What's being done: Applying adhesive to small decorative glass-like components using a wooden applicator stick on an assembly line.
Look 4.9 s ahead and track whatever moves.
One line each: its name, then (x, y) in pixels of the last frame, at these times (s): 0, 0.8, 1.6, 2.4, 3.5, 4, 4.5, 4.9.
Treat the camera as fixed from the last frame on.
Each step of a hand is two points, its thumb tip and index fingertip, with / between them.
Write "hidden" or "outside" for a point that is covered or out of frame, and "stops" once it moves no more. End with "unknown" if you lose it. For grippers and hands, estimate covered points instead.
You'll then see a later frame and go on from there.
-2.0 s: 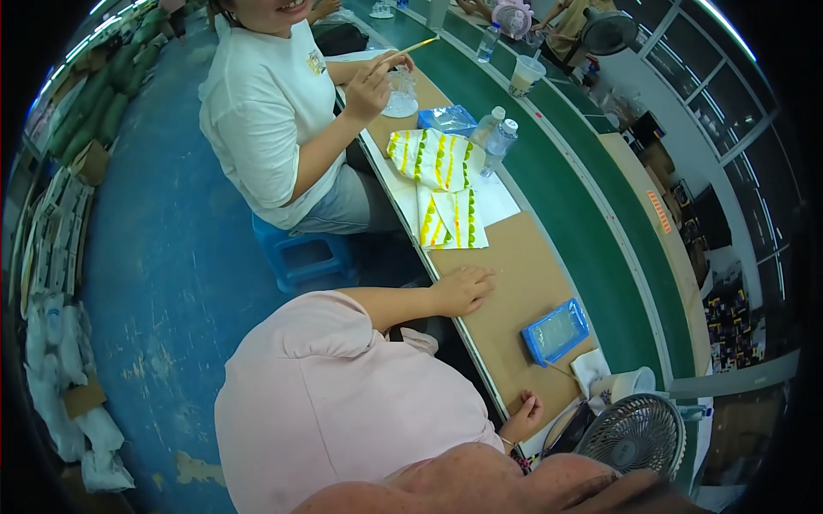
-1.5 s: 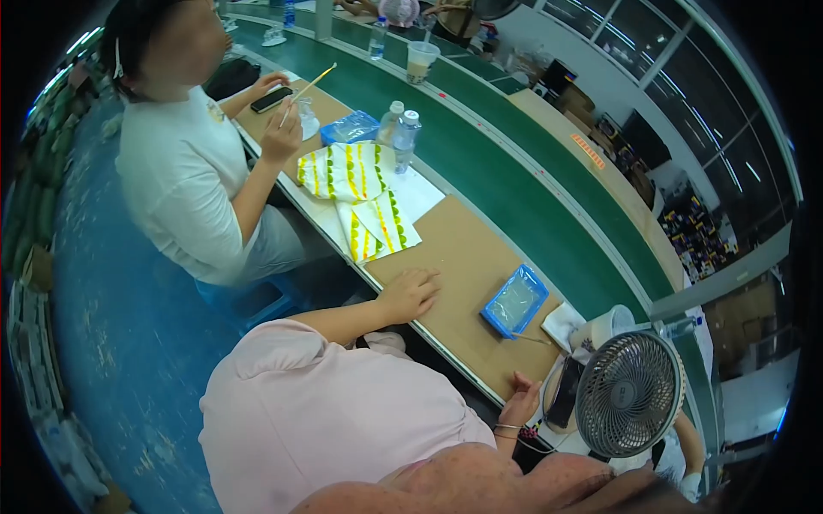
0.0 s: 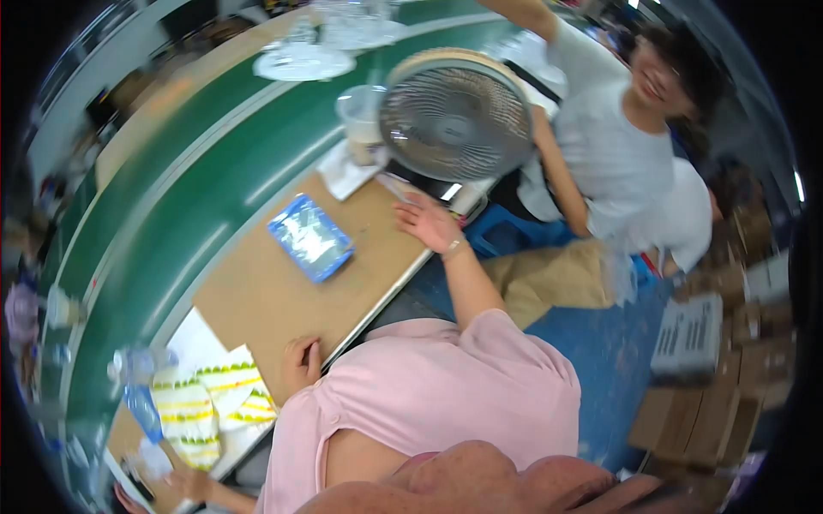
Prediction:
clear cross ornament on round base: (304, 59) (304, 59) (251, 92) (210, 361) (193, 357) (201, 362) stops
clear cross ornament on round base: (360, 28) (360, 28) (360, 28) (304, 66) (260, 339) (262, 331) stops
left hand: (311, 352)/(310, 346) (238, 203)/(250, 192) (210, 122)/(224, 113) (209, 372)/(211, 352) (191, 374)/(193, 359) (266, 395)/(265, 381) (240, 323)/(240, 300) (244, 322)/(252, 301)
right hand: (412, 197)/(391, 196) (404, 207)/(386, 212) (335, 184)/(323, 167) (339, 57)/(317, 59) (282, 297)/(270, 296) (313, 307)/(304, 306) (376, 226)/(373, 201) (355, 235)/(348, 226)

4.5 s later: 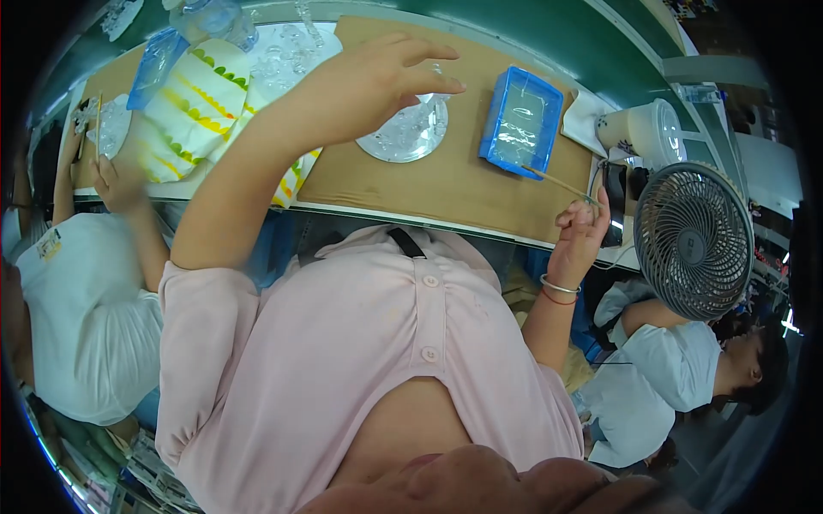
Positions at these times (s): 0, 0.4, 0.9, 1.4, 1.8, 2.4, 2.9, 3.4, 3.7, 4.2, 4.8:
clear cross ornament on round base: (403, 125) (403, 125) (447, 142) (427, 131) (440, 142) (429, 145) (429, 146) (435, 148) (433, 148) (436, 145) (426, 142)
wooden applicator brush: (561, 185) (567, 185) (578, 170) (573, 160) (569, 156) (554, 153) (567, 170) (580, 206) (524, 200) (495, 174) (467, 160)
left hand: (414, 93)/(455, 83) (416, 97)/(452, 96) (432, 103)/(447, 97) (416, 105)/(420, 82) (418, 134)/(421, 102) (393, 133)/(393, 118) (405, 132)/(399, 117) (400, 128)/(398, 106) (396, 131)/(404, 111) (396, 133)/(408, 115) (402, 137)/(413, 118)
right hand: (584, 208)/(597, 189) (567, 188)/(568, 173) (568, 165)/(569, 164) (565, 155)/(572, 160) (567, 152)/(574, 159) (551, 154)/(564, 154) (572, 171)/(589, 170) (607, 221)/(623, 225) (531, 216)/(553, 212) (480, 195)/(501, 192) (475, 187)/(494, 180)

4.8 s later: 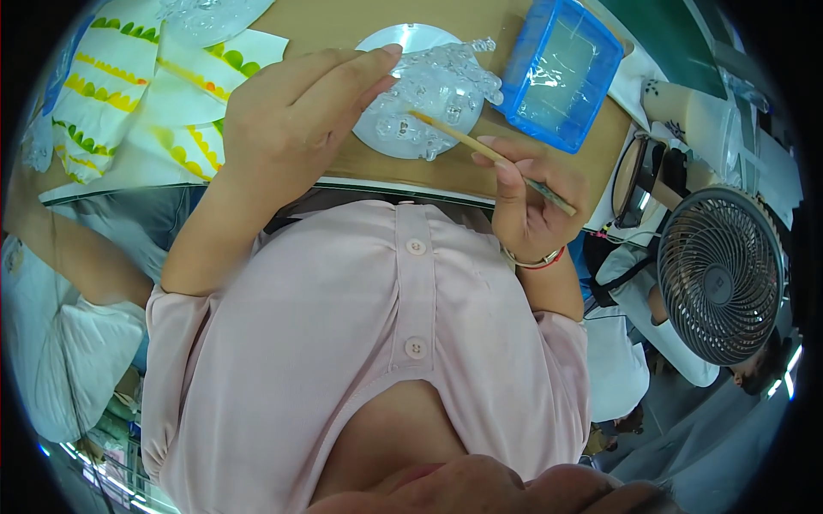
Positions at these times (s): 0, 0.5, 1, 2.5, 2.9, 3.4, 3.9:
clear cross ornament on round base: (417, 93) (408, 92) (412, 93) (427, 95) (434, 100) stops
wooden applicator brush: (489, 157) (449, 156) (466, 110) (536, 144) (508, 176) (492, 188) (501, 189)
left hand: (377, 81)/(395, 55) (379, 84)/(399, 58) (370, 85)/(397, 55) (382, 68)/(394, 49) (384, 69)/(390, 48) (381, 60)/(389, 36) (381, 62)/(383, 42)
right hand: (487, 163)/(519, 161) (438, 163)/(459, 172) (447, 109)/(475, 109) (539, 149)/(554, 149) (513, 184)/(526, 188) (484, 194)/(505, 198) (494, 193)/(515, 199)

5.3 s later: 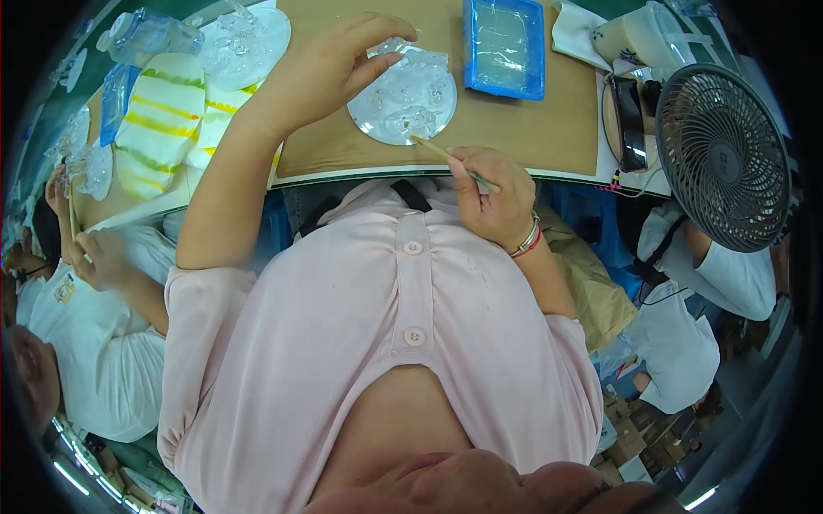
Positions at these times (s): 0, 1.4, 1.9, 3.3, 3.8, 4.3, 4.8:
clear cross ornament on round base: (403, 94) (372, 93) (383, 89) (393, 82) stops
wooden applicator brush: (453, 162) (419, 155) (435, 160) (572, 109) (489, 117) (486, 113) (478, 129)
left hand: (396, 58)/(411, 32) (355, 79)/(354, 44) (368, 85)/(360, 51) (373, 94)/(363, 76) (360, 98)/(358, 76) stops
right hand: (453, 160)/(465, 158) (423, 159)/(433, 158) (437, 161)/(446, 161) (576, 106)/(593, 109) (494, 119)/(506, 116) (486, 107)/(498, 104) (482, 126)/(493, 122)

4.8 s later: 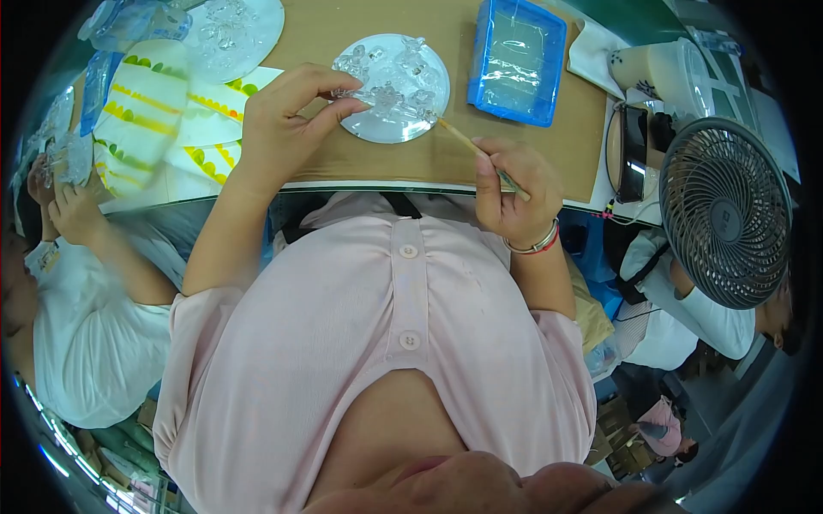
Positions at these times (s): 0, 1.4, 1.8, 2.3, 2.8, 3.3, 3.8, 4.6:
clear cross ornament on round base: (390, 89) (368, 80) (369, 80) (359, 88) (385, 95) stops
wooden applicator brush: (478, 154) (458, 143) (459, 148) (463, 149) (467, 151) (474, 151) (581, 225) (597, 217)
clear cross ornament on round base: hidden hidden hidden hidden hidden outside outside (395, 10)
left hand: (357, 104)/(353, 85) (327, 89)/(329, 48) (334, 89)/(335, 52) (308, 108)/(324, 62) (371, 145)/(368, 91) (380, 53)/(375, 1) unknown
right hand: (483, 150)/(496, 151) (428, 151)/(454, 141) (445, 145)/(462, 145) (427, 147)/(444, 147) (477, 157)/(484, 157) (488, 164)/(491, 158) (631, 267)/(607, 252) (650, 293)/(639, 262)

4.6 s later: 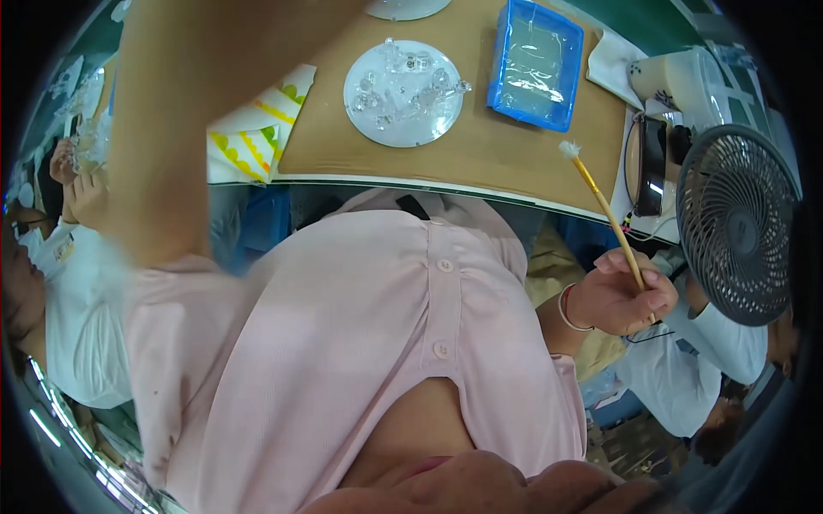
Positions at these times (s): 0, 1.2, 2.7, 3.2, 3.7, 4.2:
clear cross ornament on round base: (404, 94) (409, 96) (407, 108) (416, 104) (417, 104) (408, 105)
wooden applicator brush: (610, 225) (496, 155) (495, 167) (480, 198) (506, 174) (470, 191)
left hand: (469, 42)/outside (385, 141)/(388, 97) (407, 147)/(401, 131) (442, 147)/(427, 130) (431, 147)/(423, 130) (392, 129)/(397, 124)
right hand: (662, 304)/(651, 271) (515, 159)/(516, 161) (512, 180)/(512, 185) (492, 205)/(492, 209) (526, 174)/(522, 179) (487, 198)/(486, 202)

